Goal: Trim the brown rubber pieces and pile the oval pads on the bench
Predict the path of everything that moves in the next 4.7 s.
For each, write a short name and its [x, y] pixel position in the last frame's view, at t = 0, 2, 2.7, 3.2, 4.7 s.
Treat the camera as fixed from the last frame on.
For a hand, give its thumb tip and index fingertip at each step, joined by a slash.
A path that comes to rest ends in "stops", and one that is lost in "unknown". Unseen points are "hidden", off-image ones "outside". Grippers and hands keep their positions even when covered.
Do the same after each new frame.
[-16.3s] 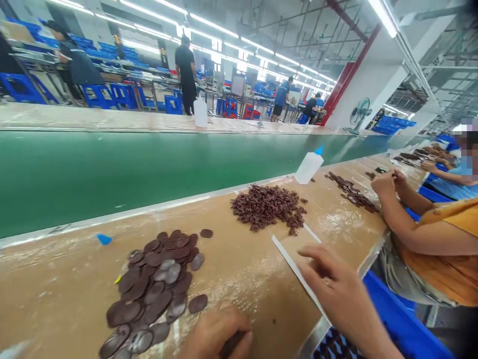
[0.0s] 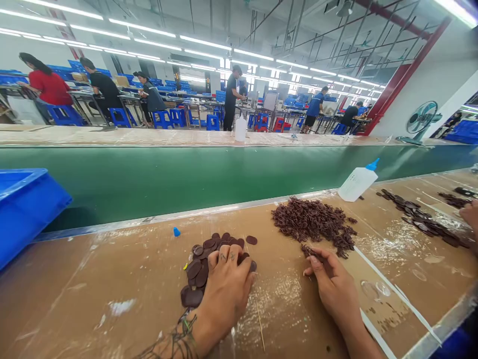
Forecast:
small brown rubber piece: [317, 257] [395, 297] [392, 297] [392, 296] [391, 291]
left hand: [248, 271]/[251, 268] [276, 316]/[282, 314] [272, 319]/[285, 316] [271, 317]/[285, 317] unknown
right hand: [312, 255]/[312, 251] [395, 290]/[393, 292] [389, 288]/[388, 290] stops

